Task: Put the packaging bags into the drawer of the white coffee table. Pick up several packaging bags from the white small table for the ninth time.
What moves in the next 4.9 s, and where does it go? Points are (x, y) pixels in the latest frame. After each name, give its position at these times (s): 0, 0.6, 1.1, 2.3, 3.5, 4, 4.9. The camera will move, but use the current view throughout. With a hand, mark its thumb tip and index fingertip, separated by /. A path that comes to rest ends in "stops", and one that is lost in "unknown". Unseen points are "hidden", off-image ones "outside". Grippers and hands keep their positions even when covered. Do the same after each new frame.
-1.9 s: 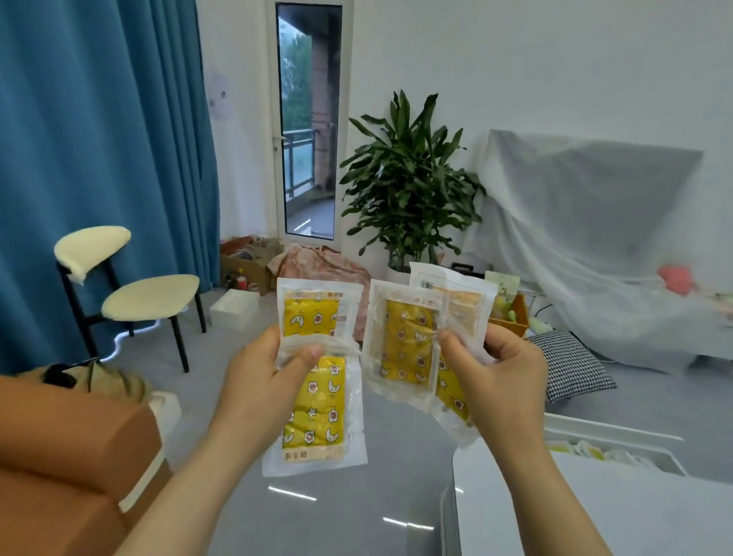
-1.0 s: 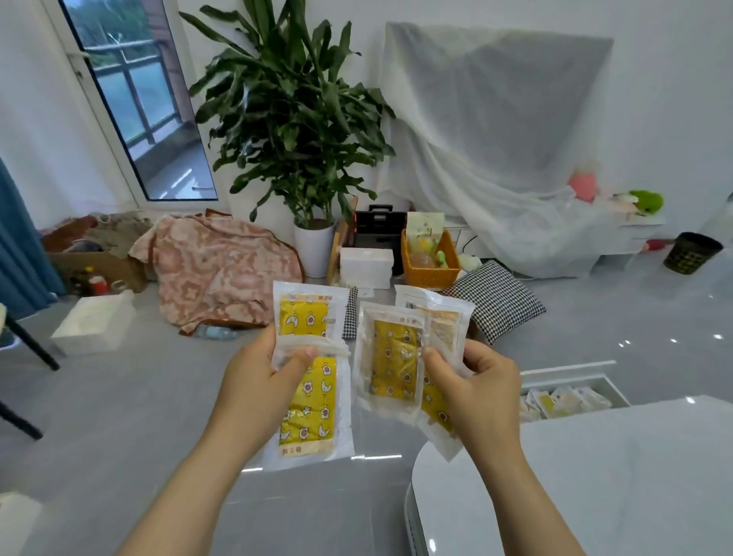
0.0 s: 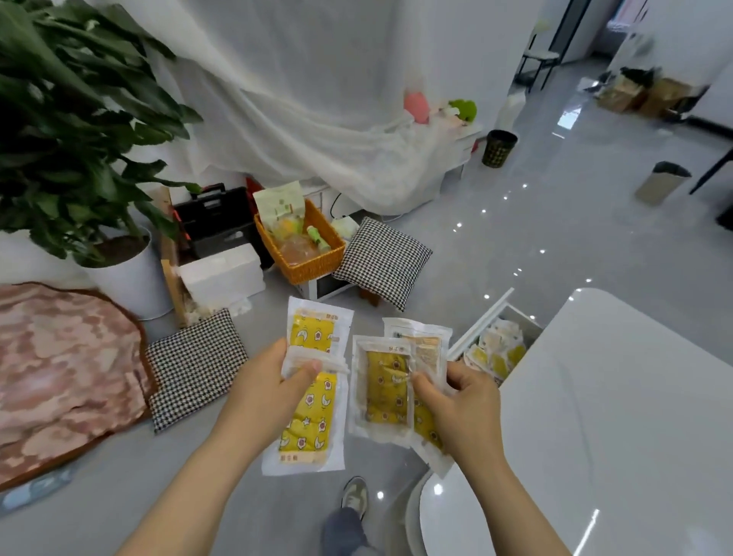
bunch of yellow and white packets: (312, 386) (366, 251) (387, 201) (516, 222) (559, 269) (559, 269) hidden
bunch of yellow and clear packets: (400, 387) (419, 279) (425, 233) (541, 253) (530, 293) (531, 305) hidden
left hand: (317, 358)/(323, 349) (372, 242)/(377, 238) (397, 196)/(401, 197) (527, 221)/(531, 222) (533, 276)/(536, 279) (531, 260)/(538, 265) (572, 260)/(580, 270)
right hand: (414, 371)/(414, 368) (431, 268)/(430, 268) (437, 230)/(437, 229) (555, 257)/(551, 256) (538, 300)/(539, 299) (536, 303)/(528, 311) (550, 286)/(562, 302)

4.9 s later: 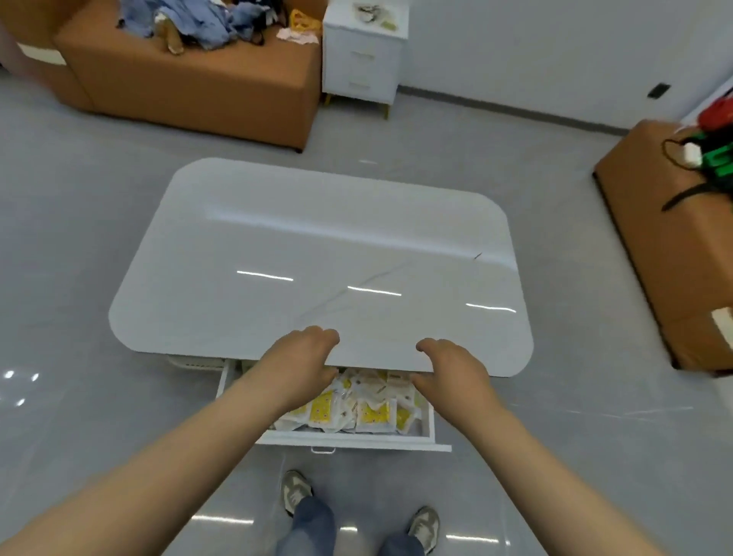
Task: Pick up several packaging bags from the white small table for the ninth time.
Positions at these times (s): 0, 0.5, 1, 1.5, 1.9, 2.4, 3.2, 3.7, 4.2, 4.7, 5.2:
left hand: (336, 362)/(332, 343) outside outside outside outside outside outside outside outside outside outside
right hand: (416, 368)/(418, 344) outside outside outside outside outside outside outside outside outside outside

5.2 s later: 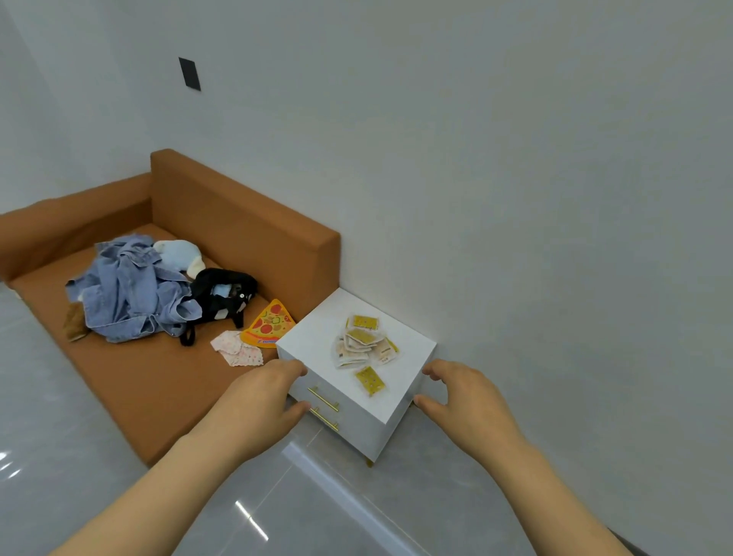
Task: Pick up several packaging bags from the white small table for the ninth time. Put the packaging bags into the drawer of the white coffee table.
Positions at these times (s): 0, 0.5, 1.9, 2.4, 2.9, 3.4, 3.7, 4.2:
stack of yellow patterned packets: (361, 337) (361, 337) (362, 338) (363, 342) (357, 334) (352, 287) (361, 253) (446, 240)
stack of beige-backed yellow packets: (385, 350) (385, 350) (384, 343) (385, 345) (387, 337) (391, 297) (406, 265) (505, 252)
left hand: (312, 397)/(311, 364) (318, 300)/(319, 286) (365, 331)/(344, 327) (365, 334)/(347, 325) (358, 328)/(354, 324) (353, 278)/(349, 280) (356, 244)/(357, 247) (442, 229)/(443, 223)
right hand: (416, 391)/(420, 361) (393, 307)/(401, 295) (379, 345)/(392, 341) (382, 350)/(391, 347) (390, 340)/(396, 336) (392, 303)/(398, 301) (406, 273)/(412, 271) (495, 263)/(505, 263)

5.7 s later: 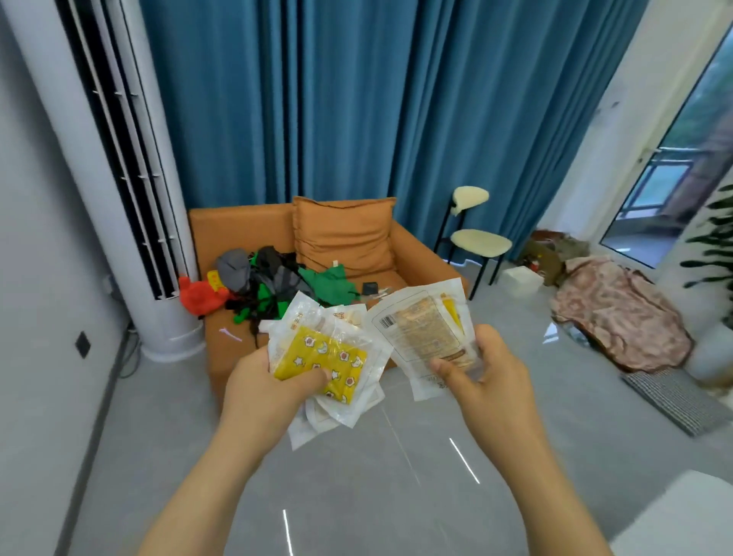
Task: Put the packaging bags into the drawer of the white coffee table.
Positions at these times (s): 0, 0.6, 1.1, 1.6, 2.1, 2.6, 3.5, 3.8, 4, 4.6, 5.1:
stack of yellow patterned packets: (324, 363) (512, 294) (577, 275) (632, 267) outside outside outside outside outside outside outside
stack of beige-backed yellow packets: (424, 332) (570, 310) (635, 307) (692, 319) outside outside outside outside outside outside outside
left hand: (333, 377)/(322, 357) (508, 306)/(506, 296) (580, 281)/(574, 276) (633, 269)/(628, 271) (732, 297)/(732, 293) outside outside outside outside outside outside
right hand: (433, 358)/(444, 343) (588, 312)/(605, 314) (645, 298)/(657, 295) (694, 297)/(707, 297) outside outside outside outside outside outside outside

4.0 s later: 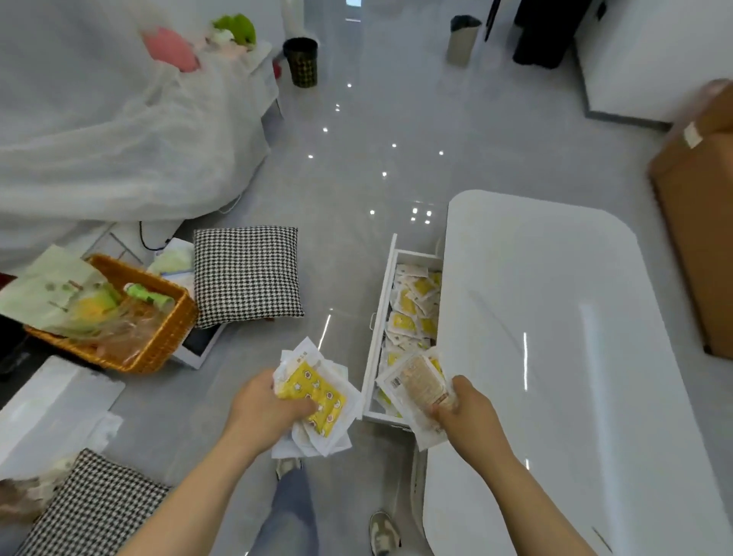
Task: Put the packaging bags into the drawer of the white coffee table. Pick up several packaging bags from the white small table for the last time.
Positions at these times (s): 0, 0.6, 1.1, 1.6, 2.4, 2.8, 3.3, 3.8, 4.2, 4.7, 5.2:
stack of yellow patterned packets: (315, 399) (335, 305) (384, 276) (415, 258) (424, 252) (424, 252) hidden hidden hidden hidden hidden
stack of beige-backed yellow packets: (418, 390) (427, 375) (445, 356) (422, 352) (414, 346) (410, 337) (410, 337) hidden hidden hidden hidden
left hand: (315, 405)/(304, 388) (334, 309)/(334, 293) (383, 278)/(384, 266) (412, 259)/(418, 256) (401, 256)/(418, 254) (396, 244)/(415, 243) (420, 263)/(441, 270) (468, 473)/(513, 502) outside unknown
right hand: (433, 403)/(443, 398) (426, 376)/(434, 381) (448, 348)/(456, 354) (420, 335)/(426, 328) (418, 331)/(428, 335) (428, 336)/(441, 340) (427, 358)/(442, 364) outside unknown

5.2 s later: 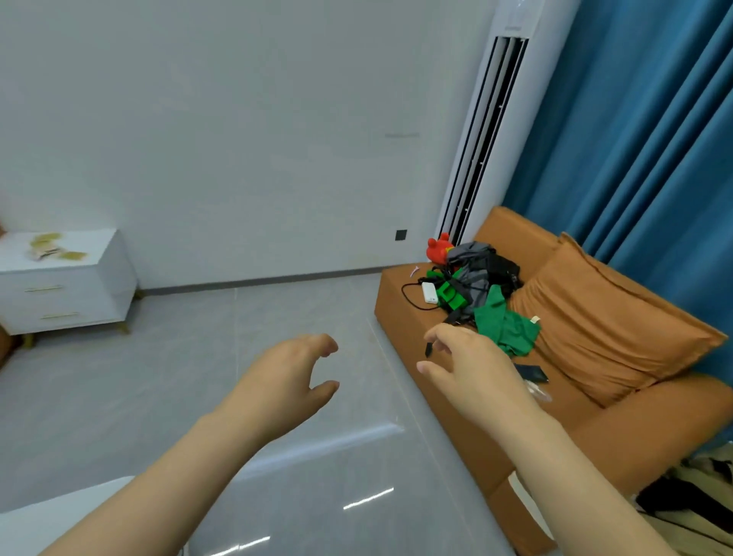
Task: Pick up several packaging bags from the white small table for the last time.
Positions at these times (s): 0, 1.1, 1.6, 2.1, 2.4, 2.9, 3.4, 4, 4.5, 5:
left hand: (342, 372)/(341, 338) (136, 210)/(127, 198) (78, 182)/(68, 174) (41, 179)/(31, 173) (3, 177)/outside outside outside (24, 238)/(11, 243) (49, 249)/(29, 246) (37, 251)/(24, 254)
right hand: (417, 358)/(423, 334) (179, 187)/(179, 179) (124, 164)/(123, 160) (91, 163)/(90, 160) (58, 166)/(60, 165) (47, 179)/(51, 180) (52, 199)/(58, 200) (60, 236)/(69, 237) (62, 256)/(75, 249) (72, 247)/(75, 244)

